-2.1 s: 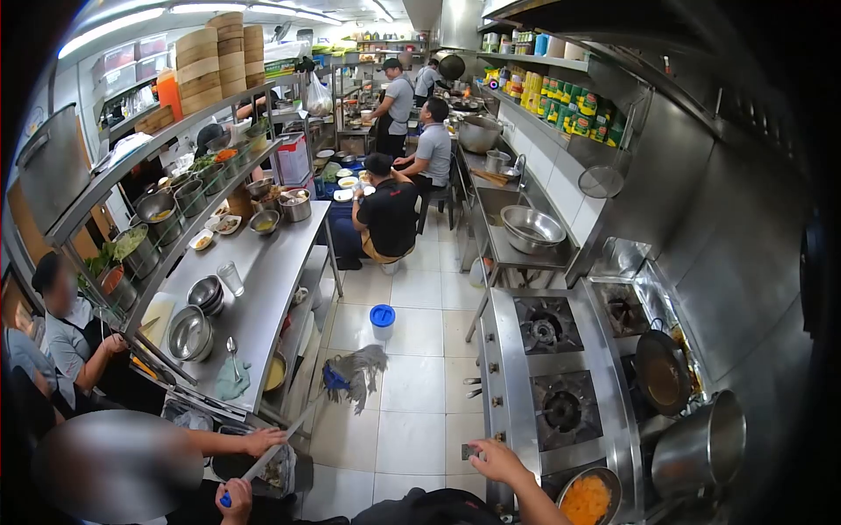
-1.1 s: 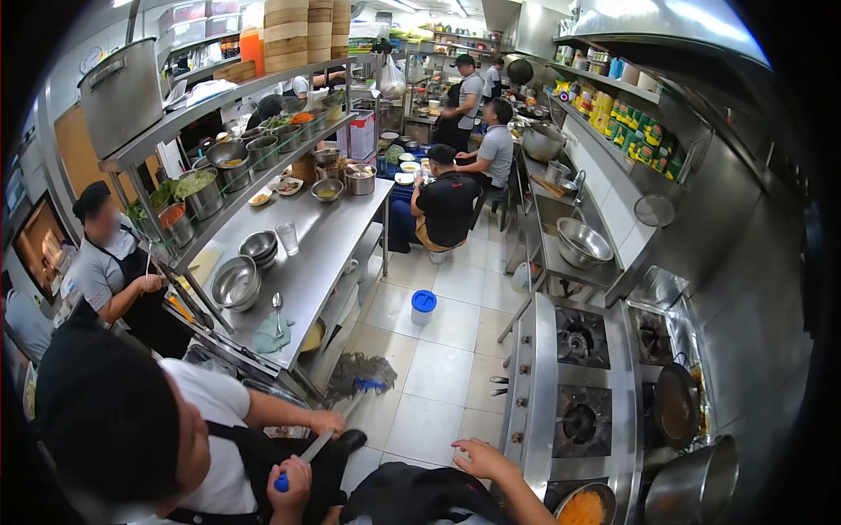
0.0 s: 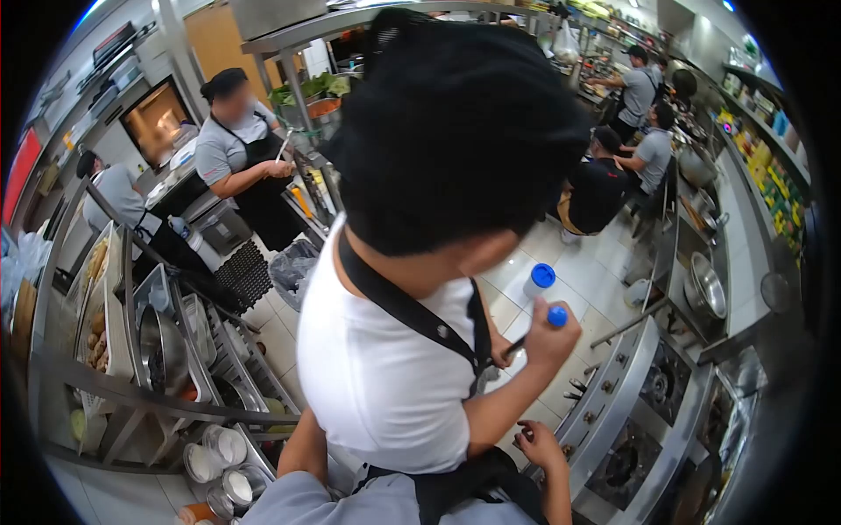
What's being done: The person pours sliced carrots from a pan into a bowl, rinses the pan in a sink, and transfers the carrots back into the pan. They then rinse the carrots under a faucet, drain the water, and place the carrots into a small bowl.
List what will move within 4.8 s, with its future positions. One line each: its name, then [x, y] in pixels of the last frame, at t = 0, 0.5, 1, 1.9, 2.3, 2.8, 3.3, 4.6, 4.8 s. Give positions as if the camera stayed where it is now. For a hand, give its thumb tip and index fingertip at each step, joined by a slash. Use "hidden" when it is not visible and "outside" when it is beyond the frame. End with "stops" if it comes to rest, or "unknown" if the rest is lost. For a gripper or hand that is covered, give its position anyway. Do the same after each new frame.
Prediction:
frying pan with black handle: outside outside outside outside outside outside [623, 491] [719, 282] [721, 270]
small steel bowl: [371, 192] [371, 192] [377, 195] [468, 341] [518, 425] [609, 415] [661, 349] [681, 227] [696, 217]
sliced carrots: outside outside outside outside outside outside [618, 490] [712, 284] [716, 272]
left hand: [379, 362]/[376, 365] [371, 229]/[367, 222] [370, 201]/[366, 199] unknown
right hand: [518, 434]/[521, 422] [512, 479]/[522, 470] [473, 509]/[482, 504] unknown

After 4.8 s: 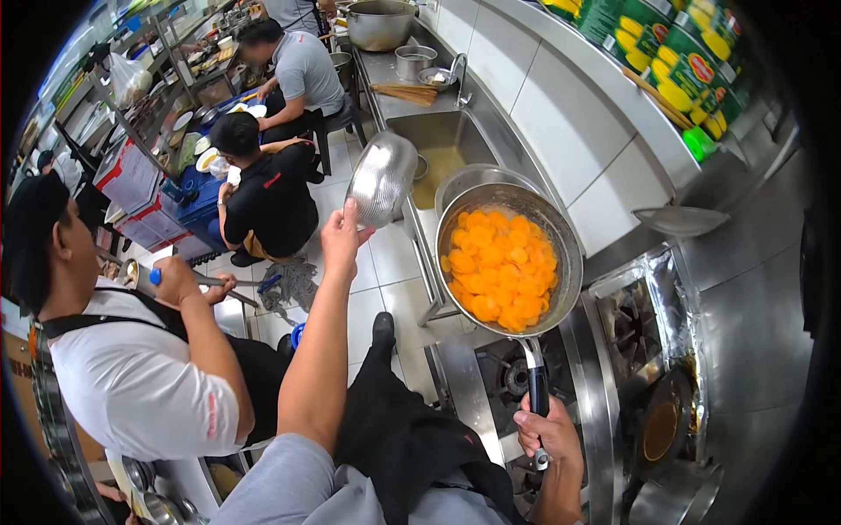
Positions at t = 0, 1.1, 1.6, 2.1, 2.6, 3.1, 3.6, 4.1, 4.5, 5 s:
frying pan with black handle: [510, 260] [493, 147] [483, 139] [472, 134] [471, 131] [474, 136] [475, 140] [476, 146] [485, 144] [471, 128]
small steel bowl: [382, 180] [407, 125] [385, 97] [394, 109] [425, 115] [436, 127] [439, 135] [445, 149] [441, 146] [402, 107]
sliced carrots: [499, 268] [487, 148] [475, 135] [466, 130] [464, 127] [458, 132] [446, 138] [447, 155] [441, 154] [403, 113]
left hand: [352, 198]/[355, 212] [387, 129]/[386, 139] [379, 110]/[371, 105] [373, 109]/[370, 106] [403, 110]/[403, 97] [416, 120]/[416, 108] [419, 126]/[418, 115] [422, 139]/[422, 128] [419, 139]/[418, 128] [381, 106]/[379, 100]
right hand: [518, 412]/[529, 409] [482, 206]/[491, 209] [462, 179]/[470, 182] [444, 163]/[452, 166] [444, 156]/[453, 160] [450, 165]/[457, 167] [456, 174]/[465, 175] [471, 179]/[478, 175] [479, 179]/[488, 175] [453, 152]/[460, 155]

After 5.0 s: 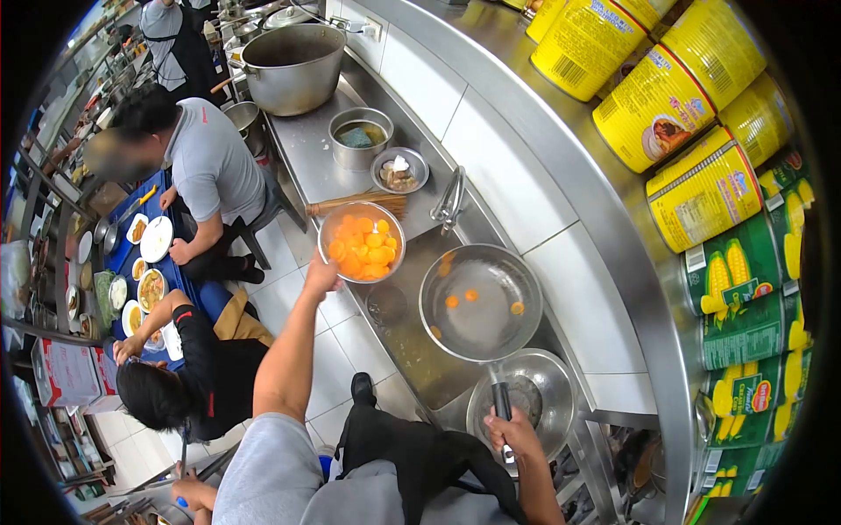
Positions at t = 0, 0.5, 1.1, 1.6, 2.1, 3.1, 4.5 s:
frying pan with black handle: [480, 302] [442, 302] [432, 294] [430, 284] [457, 292] [474, 289] [497, 298]
small steel bowl: [361, 241] [353, 228] [353, 228] [353, 228] [353, 228] [352, 228] [421, 269]
sliced carrots: [363, 247] [355, 233] [355, 233] [355, 233] [355, 233] [354, 233] [421, 273]
left hand: [335, 259]/[325, 239] [416, 228]/[427, 215] [448, 246]/[448, 243] [447, 289]/[454, 281] [434, 271]/[435, 264] [318, 229]/[306, 220] [398, 282]/[394, 269]
right hand: [487, 417]/[497, 417] [454, 399]/[462, 398] [433, 391]/[443, 390] [424, 399]/[433, 396] [445, 400]/[453, 397] [463, 397]/[470, 395] [489, 401]/[498, 398]

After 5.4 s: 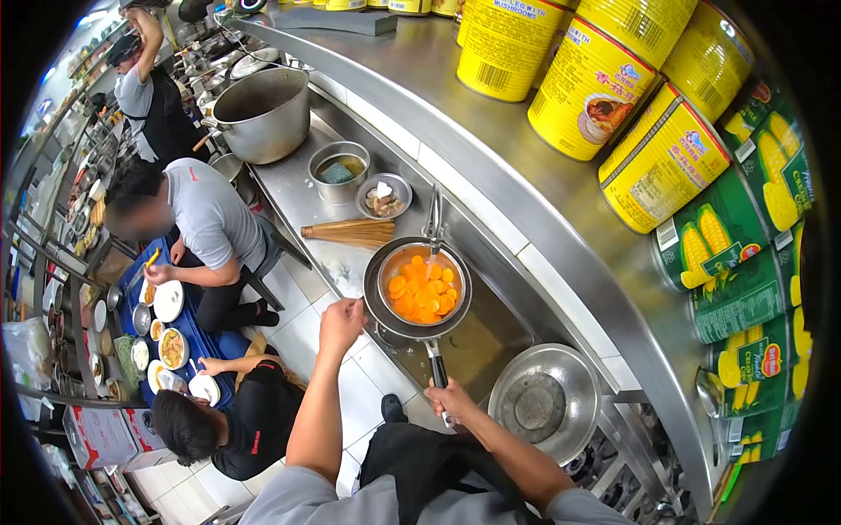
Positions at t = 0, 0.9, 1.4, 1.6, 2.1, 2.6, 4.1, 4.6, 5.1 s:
frying pan with black handle: [418, 290] [394, 274] [383, 276] [383, 277] [379, 281] [382, 279] [383, 279] [385, 278] [392, 279]
small steel bowl: [420, 285] [401, 267] [392, 270] [390, 269] [389, 271] [388, 270] [389, 270] [389, 269] [397, 269]
sliced carrots: [422, 290] [406, 275] [394, 273] [391, 275] [389, 276] [392, 276] stops
left hand: [362, 300]/[363, 304] [424, 228]/[413, 217] [377, 288]/[368, 274] [353, 357]/[350, 349] [342, 427]/[343, 426] [340, 414]/[343, 415] [344, 415]/[345, 419] [345, 414]/[345, 419] [344, 389]/[346, 384]
right hand: [425, 388]/[437, 387] [403, 366]/[412, 361] [398, 363]/[407, 359] [397, 361]/[405, 359] [406, 344]/[399, 358] [410, 341]/[401, 358] [413, 341]/[407, 358] stops

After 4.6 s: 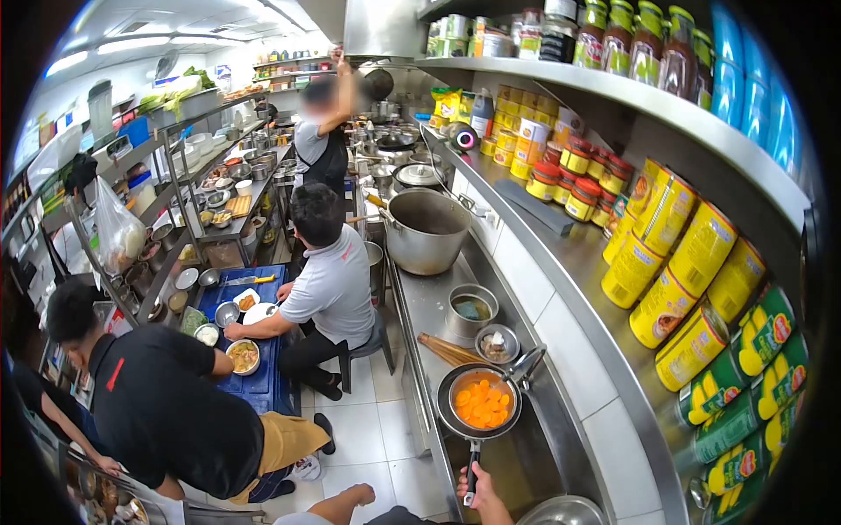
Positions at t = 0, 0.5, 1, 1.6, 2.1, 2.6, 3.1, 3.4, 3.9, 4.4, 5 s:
left hand: [371, 495]/[367, 499] [391, 474]/[394, 471] [480, 377]/[483, 375] [485, 412]/[498, 401] [472, 416]/[483, 408] [482, 411]/[489, 402] [478, 408]/[489, 403] [479, 404]/[486, 397] [476, 403]/[480, 399] [469, 402]/[476, 395] [465, 408]/[478, 405]

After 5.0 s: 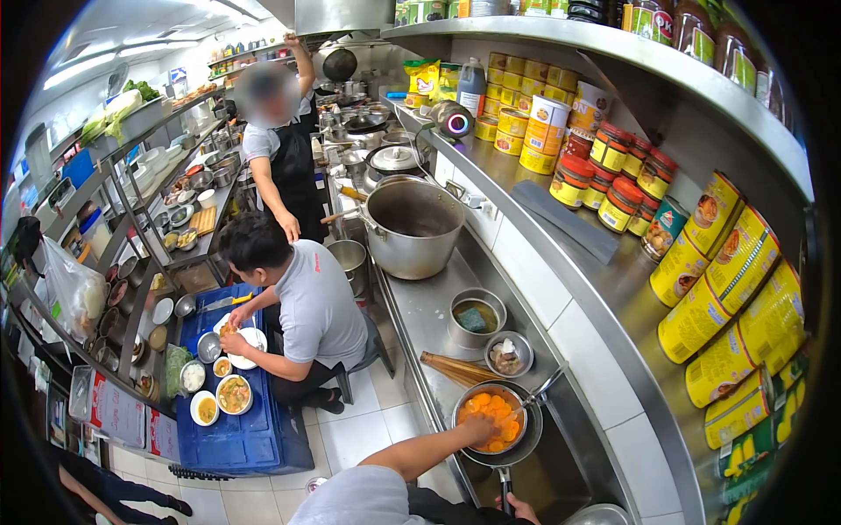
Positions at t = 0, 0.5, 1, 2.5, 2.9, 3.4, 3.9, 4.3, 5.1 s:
left hand: [484, 434]/[497, 428] [484, 428]/[493, 418] [490, 429]/[496, 423] [484, 429]/[497, 419] [481, 434]/[495, 423] [482, 430]/[500, 411] [488, 421]/[495, 416] [492, 419]/[494, 416] [498, 425]/[505, 415]

